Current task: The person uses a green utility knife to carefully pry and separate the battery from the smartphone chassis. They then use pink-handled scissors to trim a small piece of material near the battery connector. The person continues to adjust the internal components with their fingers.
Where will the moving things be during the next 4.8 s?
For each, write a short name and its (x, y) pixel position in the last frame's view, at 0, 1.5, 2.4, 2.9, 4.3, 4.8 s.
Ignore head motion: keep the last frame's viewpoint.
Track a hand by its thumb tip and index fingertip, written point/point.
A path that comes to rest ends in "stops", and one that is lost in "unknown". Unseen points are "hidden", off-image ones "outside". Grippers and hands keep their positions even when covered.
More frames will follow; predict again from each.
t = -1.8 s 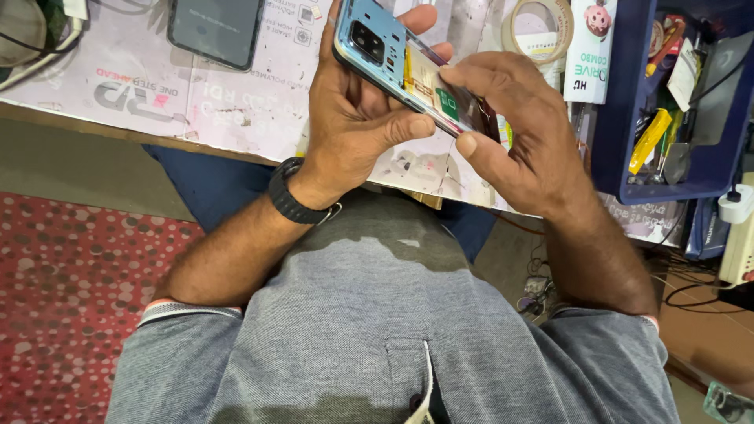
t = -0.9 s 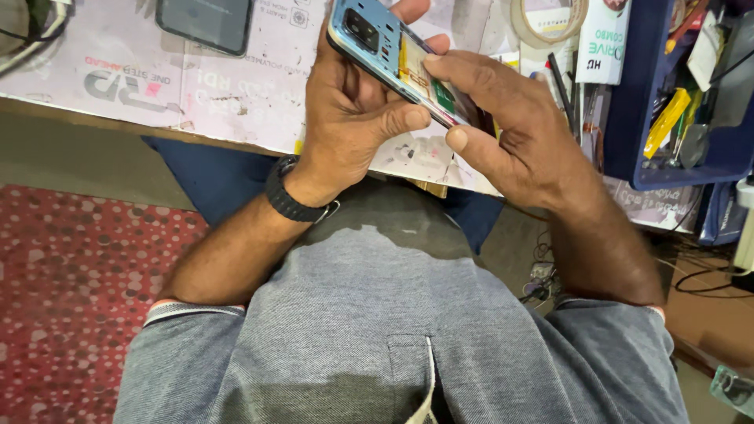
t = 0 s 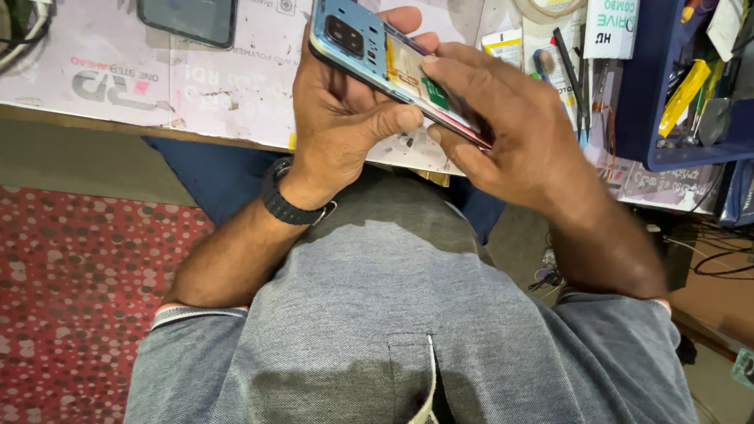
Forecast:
smartphone chassis with exposed battery: (398, 68) (380, 58) (378, 62) (377, 57) (394, 69) (387, 70)
blue and pink phone back frame: (391, 62) (364, 53) (365, 58) (364, 53) (398, 58) (397, 55)
left hand: (416, 114)/(377, 17) (405, 116)/(350, 11) (375, 95)/(361, 24) (387, 100)/(365, 26) (420, 125)/(396, 44) (415, 127)/(392, 40)
right hand: (436, 132)/(431, 57) (421, 105)/(408, 66) (428, 105)/(418, 81) (424, 103)/(418, 77) (435, 147)/(444, 84) (437, 147)/(448, 65)

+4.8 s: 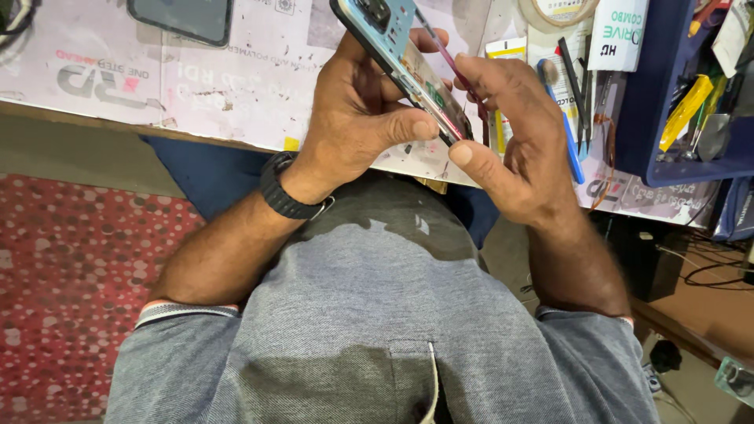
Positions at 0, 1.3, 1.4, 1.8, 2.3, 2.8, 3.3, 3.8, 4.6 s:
smartphone chassis with exposed battery: (403, 68) (352, 97) (386, 109) (408, 112) (397, 83) (396, 79) (400, 95) (405, 88) (426, 165)
blue and pink phone back frame: (418, 54) (471, 69) (471, 73) (481, 69) stops
left hand: (428, 130)/(408, 37) (377, 163)/(367, 21) (395, 179)/(400, 28) (417, 174)/(422, 60) (432, 154)/(401, 51) (435, 147)/(402, 47) (413, 164)/(423, 53) (372, 130)/(306, 41) (331, 150)/(333, 100)
right hand: (451, 152)/(466, 67) (466, 136)/(516, 77) (461, 132)/(509, 81) (440, 146)/(444, 128) (419, 135)/(435, 116) (424, 128)/(437, 104) (426, 174)/(474, 101) (425, 158)/(491, 104) (438, 219)/(492, 178)

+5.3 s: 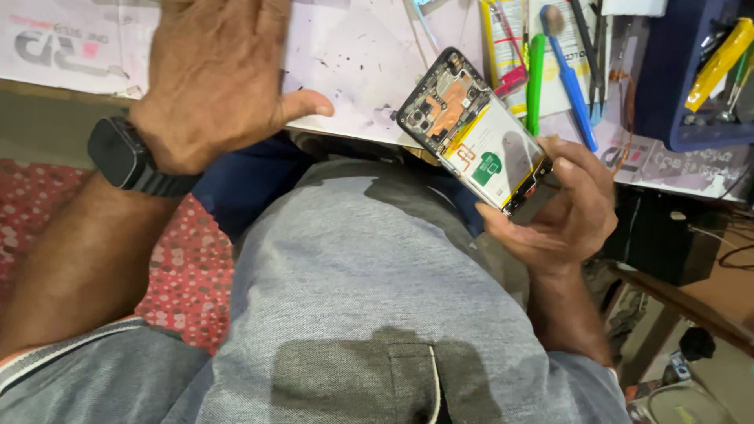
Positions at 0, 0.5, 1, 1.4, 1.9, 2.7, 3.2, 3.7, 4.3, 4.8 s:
smartphone chassis with exposed battery: (475, 135) (509, 138) (403, 74) (392, 93) (381, 100) (394, 100) (396, 97) (396, 98) (399, 106) (399, 105)
right hand: (476, 201)/(565, 164) (497, 211)/(607, 176) (429, 145)/(499, 81) (420, 163)/(490, 94) (403, 156)/(448, 108) (418, 155)/(460, 94) (418, 151)/(464, 83) (411, 147)/(459, 95) (424, 153)/(466, 88) (423, 153)/(462, 88)

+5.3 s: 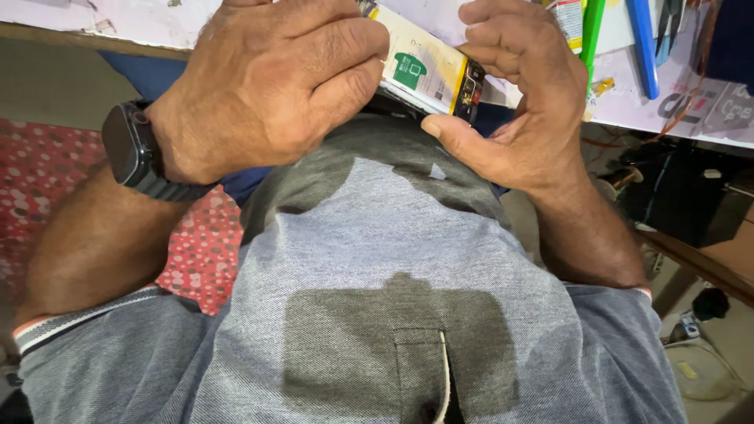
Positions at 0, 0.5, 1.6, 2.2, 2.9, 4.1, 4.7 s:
smartphone chassis with exposed battery: (401, 54) (402, 59) (364, 15) outside outside outside (355, 8)
green utility knife: (591, 28) (591, 28) (591, 28) (591, 28) (591, 28) (606, 84) (465, 83)
left hand: (357, 82)/(364, 57) (351, 95)/(325, 37) (346, 46)/(368, 2) (260, 4)/outside (276, 24)/outside outside (364, 37)/outside
right hand: (425, 117)/(477, 34) (433, 122)/(491, 35) (700, 12)/outside outside (451, 139)/(456, 123) (598, 110)/(599, 84) (476, 121)/(464, 72)

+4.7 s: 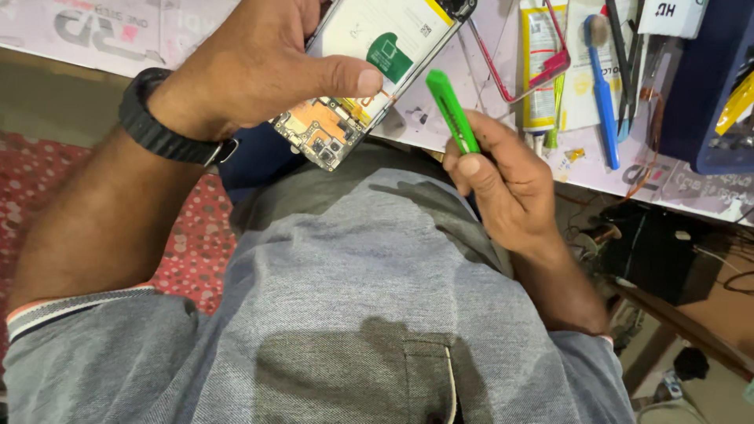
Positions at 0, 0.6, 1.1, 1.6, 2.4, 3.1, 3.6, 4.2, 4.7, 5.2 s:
smartphone chassis with exposed battery: (371, 61) (381, 83) (379, 83) (388, 73) (399, 66) (396, 61) (397, 57) (405, 83) stops
green utility knife: (461, 130) (485, 166) (549, 213) (510, 185) (515, 161) (515, 163) (525, 176) (575, 145) (549, 136) (549, 127)
left hand: (377, 86)/(385, 50) (365, 94)/(367, 86) (385, 113)/(395, 62) (383, 101)/(405, 44) (391, 86)/(420, 47) (395, 86)/(420, 25) (406, 87)/(417, 21) (400, 111)/(409, 58) (396, 115)/(389, 73) (403, 110)/(401, 79)
right hand: (469, 163)/(460, 120) (495, 182)/(491, 154) (532, 226)/(523, 182) (483, 180)/(500, 145) (493, 171)/(507, 129) (497, 174)/(505, 135) (505, 183)/(518, 142) (522, 147)/(531, 119) (498, 141)/(501, 112) (498, 133)/(500, 111)

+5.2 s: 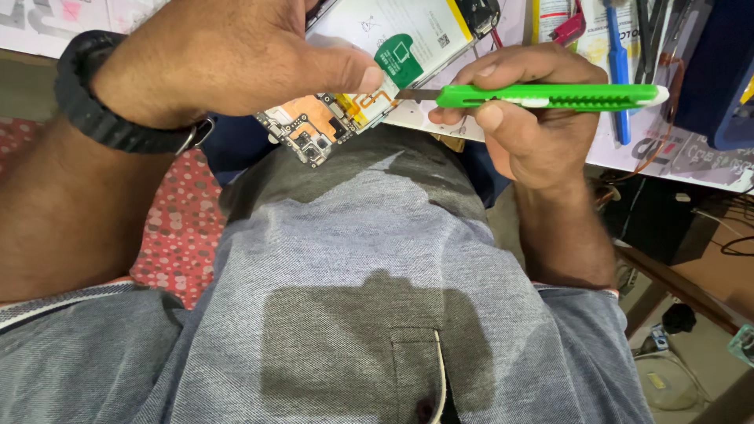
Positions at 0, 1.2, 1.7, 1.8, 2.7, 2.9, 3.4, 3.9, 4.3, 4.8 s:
smartphone chassis with exposed battery: (377, 53) (392, 21) (393, 21) (394, 21) (393, 21) (393, 19) (396, 25) (393, 27) stops
green utility knife: (542, 97) (535, 110) (534, 111) (535, 112) (529, 127) (527, 132) (537, 133) (535, 134) (532, 124) (538, 120)
left hand: (378, 80)/(375, 43) (393, 48)/outside (390, 56)/outside (392, 56)/outside (397, 56)/outside (403, 56)/outside (406, 66)/outside (404, 71)/outside stops
right hand: (486, 104)/(487, 78) (465, 100)/(487, 65) (463, 97)/(485, 71) (463, 97)/(484, 75) (460, 102)/(490, 75) (459, 102)/(490, 78) (469, 99)/(505, 79) (464, 99)/(499, 80) (459, 97)/(491, 73) (464, 92)/(497, 69)

